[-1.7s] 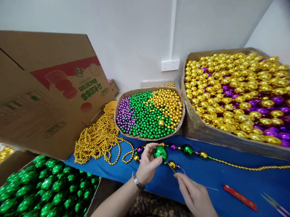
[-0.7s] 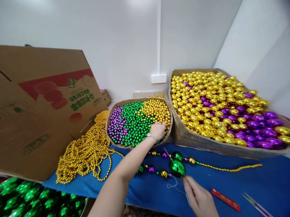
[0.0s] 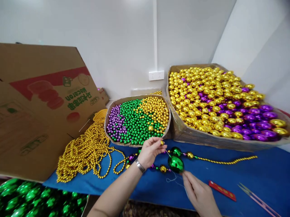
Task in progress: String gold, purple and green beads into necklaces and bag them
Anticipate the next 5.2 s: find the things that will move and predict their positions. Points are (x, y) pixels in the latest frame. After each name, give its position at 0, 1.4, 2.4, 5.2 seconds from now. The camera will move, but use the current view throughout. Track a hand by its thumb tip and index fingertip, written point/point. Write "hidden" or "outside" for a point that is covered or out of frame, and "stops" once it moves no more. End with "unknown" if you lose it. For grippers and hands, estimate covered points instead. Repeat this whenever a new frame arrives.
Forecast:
long beading needle: (169, 154) (177, 153) (183, 143) hidden
multicolored bead necklace: (165, 152) (165, 152) (166, 150) (166, 146)
large green bead: (176, 164) (180, 178) (186, 171) (182, 180)
left hand: (162, 140)/(161, 140) (154, 132)/(154, 125) (194, 180)/(197, 174) (148, 126)/(150, 121)
right hand: (185, 177)/(180, 174) (184, 170)/(179, 165) (194, 161)/(186, 157) unknown

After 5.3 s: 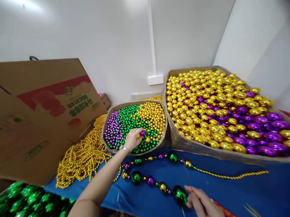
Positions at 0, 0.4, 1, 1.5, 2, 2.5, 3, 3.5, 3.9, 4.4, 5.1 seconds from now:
long beading needle: hidden (171, 170) (173, 171) (164, 171) (164, 178) (165, 179) (163, 178) (158, 168) (152, 170) (152, 172) (160, 163)
medium purple bead: (143, 133) (144, 136) (145, 136) (149, 151) (148, 153) (149, 156) (153, 165) (166, 183) (161, 186) (161, 186) (170, 181)
small green bead: hidden hidden hidden hidden hidden hidden hidden hidden (133, 149) (141, 159) (165, 170)
medium gold bead: (139, 136) (141, 137) (139, 142) (136, 147) stops
left hand: (142, 136)/(144, 131) (145, 140)/(146, 134) (146, 137)/(146, 130) (147, 149)/(150, 143) (144, 148)/(152, 149) (146, 153)/(152, 153) (153, 166)/(154, 159) (132, 153)/(134, 150) (133, 151)/(134, 147) (140, 158)/(142, 156) (152, 139)/(154, 137)

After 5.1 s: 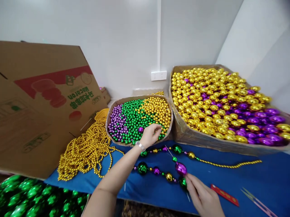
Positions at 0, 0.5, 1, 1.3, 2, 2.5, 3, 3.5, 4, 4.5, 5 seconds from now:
long beading needle: (170, 153) (172, 153) (170, 155) (170, 156) (170, 156) (171, 155) (169, 157) (169, 156) (170, 157) (173, 160) (176, 162)
medium gold bead: (156, 138) (157, 138) (162, 146) (161, 147) (160, 146) (163, 151) (160, 146) (164, 152) (166, 153) (169, 155) (171, 156)
left hand: (161, 130)/(162, 129) (159, 140)/(159, 137) (164, 150)/(166, 141) (163, 152)/(166, 143) (162, 150)/(165, 142) (166, 154)/(168, 144) (162, 149)/(163, 141) (168, 157)/(164, 144) (170, 159)/(165, 144) (133, 132)/(134, 128) (128, 128)/(130, 126)

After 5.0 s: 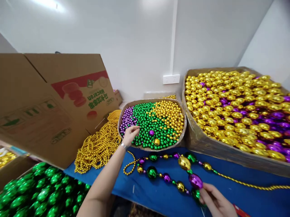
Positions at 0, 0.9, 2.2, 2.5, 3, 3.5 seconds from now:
long beading needle: (189, 171) (183, 169) (226, 183) (231, 180) (248, 176) (263, 172)
multicolored bead necklace: (176, 156) (176, 156) (182, 155) (189, 155) (179, 156) (175, 159)
large green bead: (198, 195) (198, 195) (198, 195) (198, 195) (176, 182) (157, 171)
medium purple bead: (196, 181) (195, 182) (221, 198) (225, 194) (225, 208) (173, 177)
small green bead: (190, 172) (185, 170) hidden hidden (232, 211) (180, 179)
medium gold bead: (184, 163) (178, 162) (218, 191) (228, 188) outside (188, 181)
small purple bead: hidden (171, 148) hidden hidden (250, 215) (198, 183)
left hand: (139, 129)/(141, 127) (169, 147)/(168, 145) (227, 180)/(223, 181) (248, 173)/(247, 174) (210, 209)/(209, 194) (159, 182)/(162, 176)
right hand: (199, 189)/(197, 187) (201, 192)/(198, 191) (231, 196)/(227, 188) (231, 189)/(221, 181) unknown

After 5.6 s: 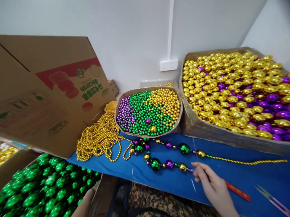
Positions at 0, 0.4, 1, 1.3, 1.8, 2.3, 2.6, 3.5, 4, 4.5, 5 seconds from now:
long beading needle: (195, 150) (183, 154) (165, 163) (170, 158) (173, 162) (176, 165) (176, 164) (178, 163) (179, 146) (183, 142) (184, 146)
large green bead: hidden hidden (146, 145) (152, 146) (156, 153) (163, 155) (164, 154) (169, 153) (192, 160) (200, 158) (199, 159)
small gold bead: hidden hidden hidden hidden hidden hidden hidden hidden hidden (176, 126) (179, 136)
right hand: (197, 168)/(192, 164) (188, 172)/(183, 168) (181, 182)/(174, 175) (188, 180)/(181, 173) (197, 178)/(188, 172) (190, 176)/(182, 170) (191, 175)/(183, 169) (191, 176)/(184, 171) (200, 174)/(194, 168) (206, 172)/(199, 166) (206, 174)/(199, 168)

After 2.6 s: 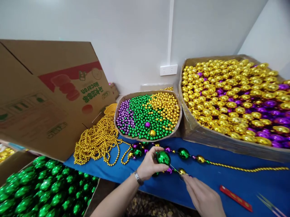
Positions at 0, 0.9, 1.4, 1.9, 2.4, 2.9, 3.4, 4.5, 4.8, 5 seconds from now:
long beading needle: (175, 169) (177, 169) (178, 150) (182, 147) (183, 151) (185, 155) (189, 153) (186, 150) (183, 156) (182, 157)
large green bead: (163, 159) (169, 158) (193, 167) (204, 164) (203, 165) (201, 169) (204, 167) (202, 174) (202, 186) (202, 186)
small gold bead: hidden hidden hidden (176, 130) (178, 141) (189, 158) (191, 156) hidden hidden hidden
medium purple bead: (147, 125) (147, 125) (147, 125) (147, 125) (147, 125) (147, 125) (157, 130) (170, 141) (167, 141) (166, 140)
left hand: (169, 168)/(163, 150) (173, 167)/(167, 149) (168, 129)/(168, 125) (175, 127)/(177, 128) (177, 138)/(177, 138) (170, 138)/(169, 132) (161, 132)/(165, 129) (170, 136)/(174, 134) (167, 136)/(167, 134) (165, 134)/(169, 134)
right hand: (190, 181)/(182, 175) (191, 183)/(183, 177) (200, 180)/(193, 174) (205, 179)/(198, 173) (205, 181)/(198, 174) (202, 180)/(198, 179) (204, 178)/(201, 180) (198, 172)/(192, 164) (197, 175)/(190, 167) (196, 177)/(189, 168)

